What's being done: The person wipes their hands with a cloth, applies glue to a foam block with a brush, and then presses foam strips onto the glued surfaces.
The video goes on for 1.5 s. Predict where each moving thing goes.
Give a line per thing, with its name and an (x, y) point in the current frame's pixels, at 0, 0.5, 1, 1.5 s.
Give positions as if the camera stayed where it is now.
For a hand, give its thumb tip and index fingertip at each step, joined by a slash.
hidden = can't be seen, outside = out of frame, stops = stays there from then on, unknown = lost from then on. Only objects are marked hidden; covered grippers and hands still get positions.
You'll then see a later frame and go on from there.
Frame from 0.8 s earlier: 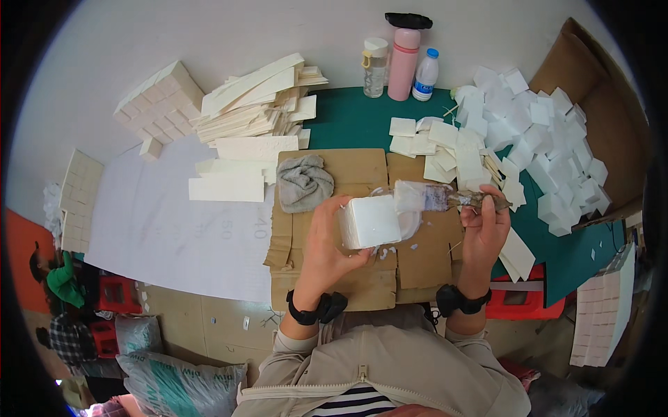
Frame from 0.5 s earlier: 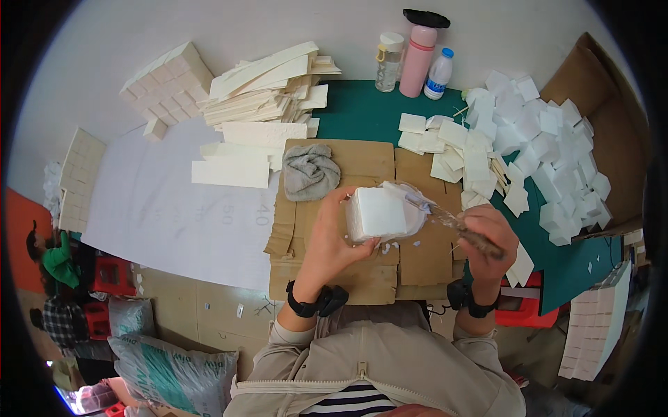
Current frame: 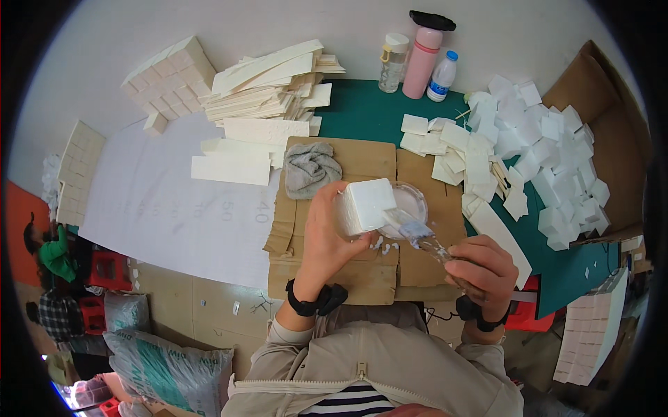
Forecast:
white foam block: (366, 205) (362, 201) (358, 196) (357, 187)
glue brush with wooden handle: (440, 253) (440, 251) (446, 241) (465, 214)
left hand: (365, 232)/(346, 187) (362, 224)/(338, 181) (360, 219)/(330, 174) (330, 188)/(348, 174)
right hand: (440, 276)/(446, 264) (439, 277)/(449, 264) (451, 267)/(457, 255) (483, 244)/(494, 224)

